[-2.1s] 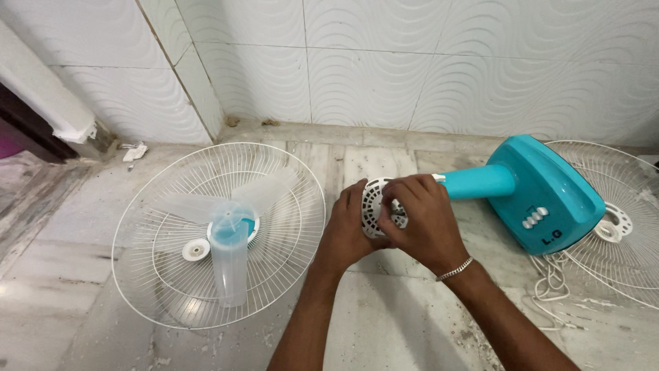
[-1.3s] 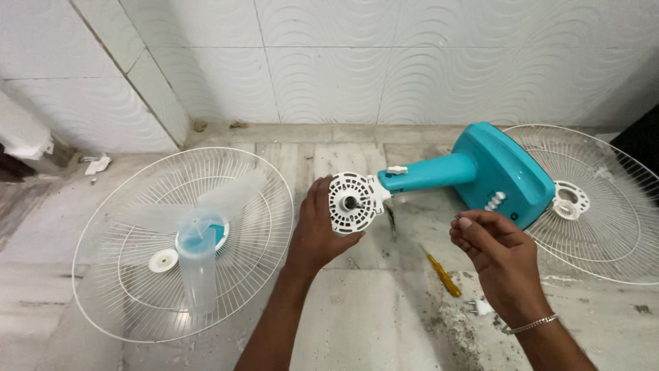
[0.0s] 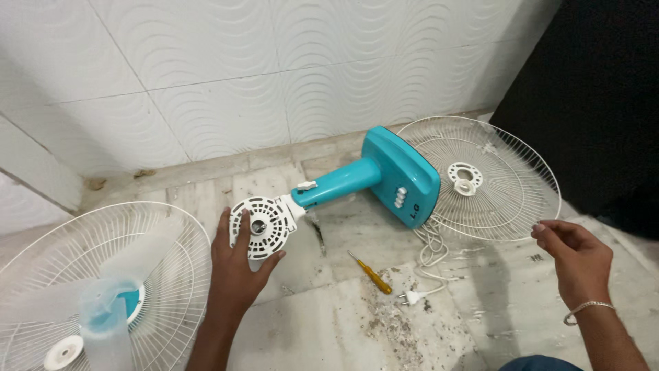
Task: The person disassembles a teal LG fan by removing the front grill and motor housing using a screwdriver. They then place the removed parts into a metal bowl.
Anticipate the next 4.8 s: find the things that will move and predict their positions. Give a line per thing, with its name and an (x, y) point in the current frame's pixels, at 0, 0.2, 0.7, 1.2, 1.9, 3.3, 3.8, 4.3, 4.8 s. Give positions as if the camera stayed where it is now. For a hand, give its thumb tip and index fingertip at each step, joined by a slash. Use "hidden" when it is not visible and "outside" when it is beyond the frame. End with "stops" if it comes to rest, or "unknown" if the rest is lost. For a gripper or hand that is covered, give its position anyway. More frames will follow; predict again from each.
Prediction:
white round slotted motor cover: (261, 227) (263, 228) (263, 228) (263, 227) (261, 227) (256, 227) (261, 229) (264, 236) (265, 241)
small metal screw: (534, 229) (542, 249) (534, 259) (534, 260) (536, 256) hidden hidden hidden hidden
left hand: (282, 254)/(245, 211) (284, 255)/(248, 211) (285, 254)/(249, 213) (285, 254)/(248, 211) (284, 253)/(247, 210) (277, 255)/(241, 210) (286, 269)/(235, 209) (279, 264)/(234, 214) (285, 288)/(242, 218)
right hand: (538, 231)/(543, 224) (544, 252)/(547, 248) (534, 267)/(539, 265) (534, 264)/(539, 262) (542, 258)/(547, 255) (344, 276)/(338, 256) (349, 281)/(340, 261) (346, 280)/(337, 260) (342, 276)/(335, 255)

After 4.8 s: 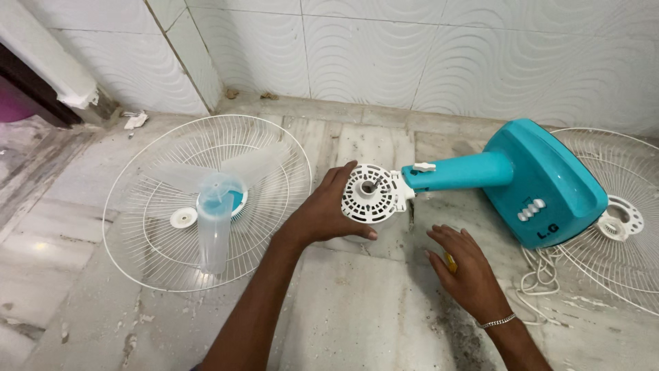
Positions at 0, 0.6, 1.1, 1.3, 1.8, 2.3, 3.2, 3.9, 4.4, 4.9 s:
yellow screwdriver: (450, 262) (450, 262) (450, 262) (450, 262) (450, 262) (448, 262) (464, 202) (448, 210) (445, 212) (438, 208)
left hand: (375, 243)/(353, 163) (369, 238)/(355, 166) (366, 233)/(359, 175) (367, 231)/(344, 163) (382, 241)/(346, 161) (379, 227)/(351, 162) (399, 230)/(360, 159) (400, 225)/(377, 167) (393, 218)/(380, 180) (392, 219)/(383, 185)
right hand: (430, 256)/(429, 232) (389, 203)/(395, 179) (374, 178)/(369, 174) (373, 181)/(367, 177) (424, 211)/(425, 196) (452, 278)/(461, 265) (457, 206)/(464, 193) (448, 212)/(450, 201) (443, 215)/(445, 206) (430, 210)/(435, 202)

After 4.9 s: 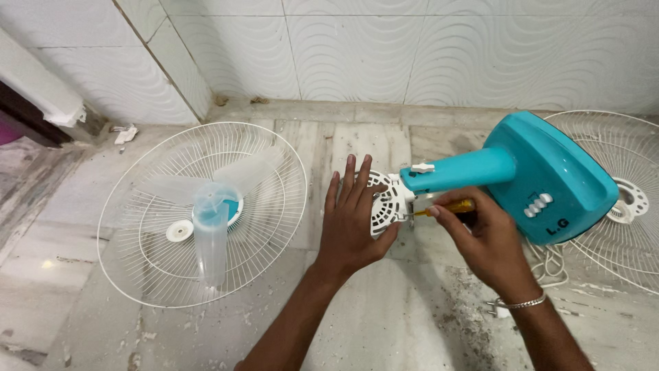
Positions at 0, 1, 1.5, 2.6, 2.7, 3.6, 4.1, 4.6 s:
yellow screwdriver: (443, 209) (452, 212) (458, 208) (457, 189) (454, 183) (409, 176) (433, 178) (424, 176)
left hand: (395, 223)/(383, 188) (396, 219)/(375, 179) (393, 218)/(375, 181) (395, 203)/(378, 196) (380, 198)/(375, 172) (384, 208)/(378, 168) (381, 212)/(379, 169) (378, 208)/(374, 180)
right hand: (434, 212)/(439, 203) (455, 208)/(456, 205) (464, 202)/(468, 196) (463, 194)/(467, 182) (457, 188)/(460, 176) (407, 171)/(413, 164) (440, 171)/(436, 173) (442, 174)/(435, 176)

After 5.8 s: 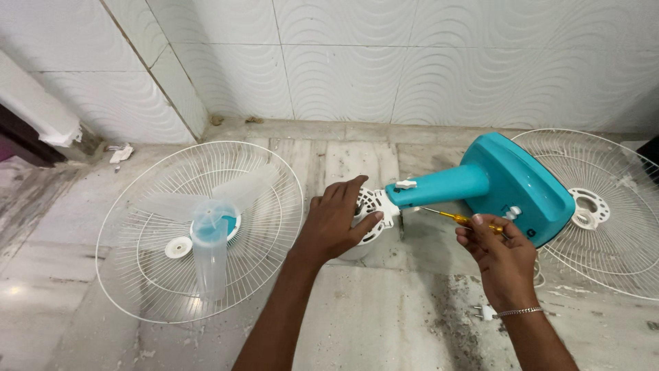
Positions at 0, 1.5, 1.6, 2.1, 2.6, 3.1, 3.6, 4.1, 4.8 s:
yellow screwdriver: (463, 220) (442, 231) (434, 236) (388, 243) (374, 238) (369, 233) (385, 250) (396, 245) (431, 227)
left hand: (379, 217)/(362, 179) (372, 265)/(346, 194) (366, 262)/(347, 192) (358, 261)/(345, 193) (355, 260)/(348, 192) (353, 257)/(347, 188) (355, 253)/(346, 189) (359, 249)/(347, 190) (354, 247)/(327, 181)
right hand: (481, 220)/(476, 218) (455, 232)/(451, 224) (446, 238)/(445, 228) (394, 247)/(398, 236) (376, 242)/(384, 232) (369, 238)/(376, 227) (391, 257)/(392, 249) (400, 247)/(403, 245) (438, 230)/(433, 224)

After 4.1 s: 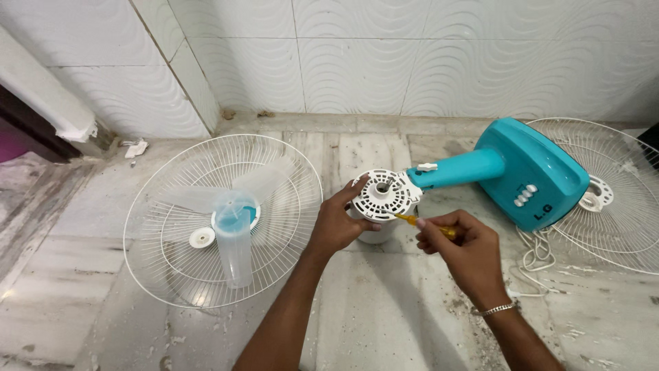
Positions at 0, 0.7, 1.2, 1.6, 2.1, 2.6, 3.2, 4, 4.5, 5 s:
yellow screwdriver: (420, 224) (456, 204) (452, 164) (394, 153) (382, 162) (368, 152) (394, 153) (501, 224) (482, 192) (477, 191)
left hand: (382, 230)/(368, 174) (376, 229)/(347, 167) (383, 230)/(367, 185) (392, 231)/(356, 186) (397, 237)/(363, 187) (395, 230)/(358, 191) (393, 227)/(363, 190) (392, 238)/(352, 173) (401, 227)/(363, 171) (401, 227)/(368, 171)
right hand: (425, 226)/(427, 224) (464, 206)/(457, 202) (456, 161)/(451, 156) (400, 149)/(401, 140) (380, 158)/(391, 159) (361, 142)/(373, 150) (403, 142)/(405, 153) (525, 217)/(509, 221) (500, 187)/(489, 187) (497, 186)/(486, 186)

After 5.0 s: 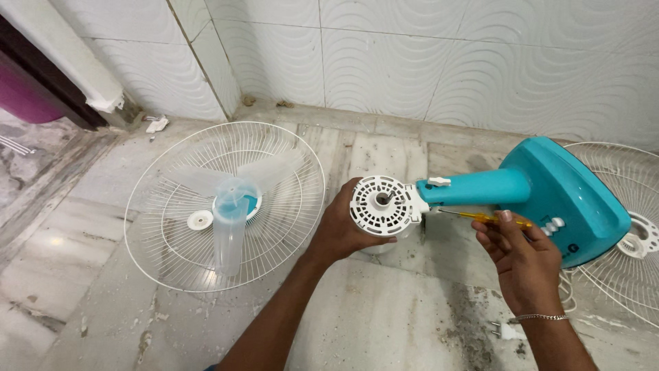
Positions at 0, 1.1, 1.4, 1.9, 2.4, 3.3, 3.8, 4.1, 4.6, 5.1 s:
white round slotted motor cover: (382, 205) (384, 206) (382, 203) (383, 205) (388, 206) (396, 201) (427, 229) (452, 243) (512, 235) outside
yellow screwdriver: (486, 217) (485, 219) (479, 227) (457, 266) (456, 265) (472, 285) stops
left hand: (395, 243)/(370, 178) (381, 246)/(378, 186) (380, 254)/(376, 182) (392, 250)/(359, 181) (393, 251)/(366, 178) (410, 250)/(370, 171) (446, 279)/(395, 194) (459, 299)/(427, 204) (447, 254)/(424, 185) (410, 213)/(419, 188)
right hand: (510, 215)/(499, 213) (508, 216)/(498, 217) (491, 230)/(488, 229) (462, 276)/(470, 277) (453, 264)/(467, 271) (484, 249)/(489, 247) (522, 256)/(520, 241) (508, 252)/(498, 230) (570, 260)/(566, 240) outside

